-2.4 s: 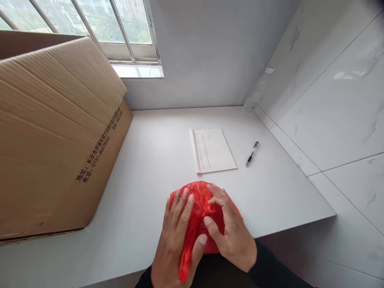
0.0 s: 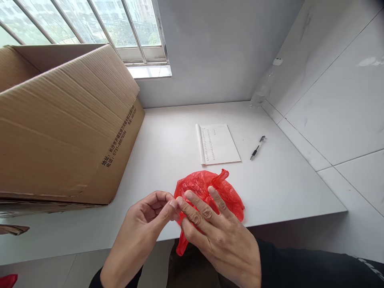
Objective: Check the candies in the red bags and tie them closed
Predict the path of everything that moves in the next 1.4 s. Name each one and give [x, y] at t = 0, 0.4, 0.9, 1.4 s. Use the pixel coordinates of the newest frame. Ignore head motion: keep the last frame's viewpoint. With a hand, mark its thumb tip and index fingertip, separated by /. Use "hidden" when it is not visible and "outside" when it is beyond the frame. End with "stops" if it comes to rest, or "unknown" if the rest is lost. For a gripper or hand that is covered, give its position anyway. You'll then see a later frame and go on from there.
left hand: [178, 203]/[176, 210] [178, 203]/[173, 218] [177, 215]/[171, 220] [162, 204]/[158, 216]
right hand: [194, 232]/[181, 222] [198, 229]/[183, 222] [208, 233]/[182, 226] [223, 187]/[215, 176]

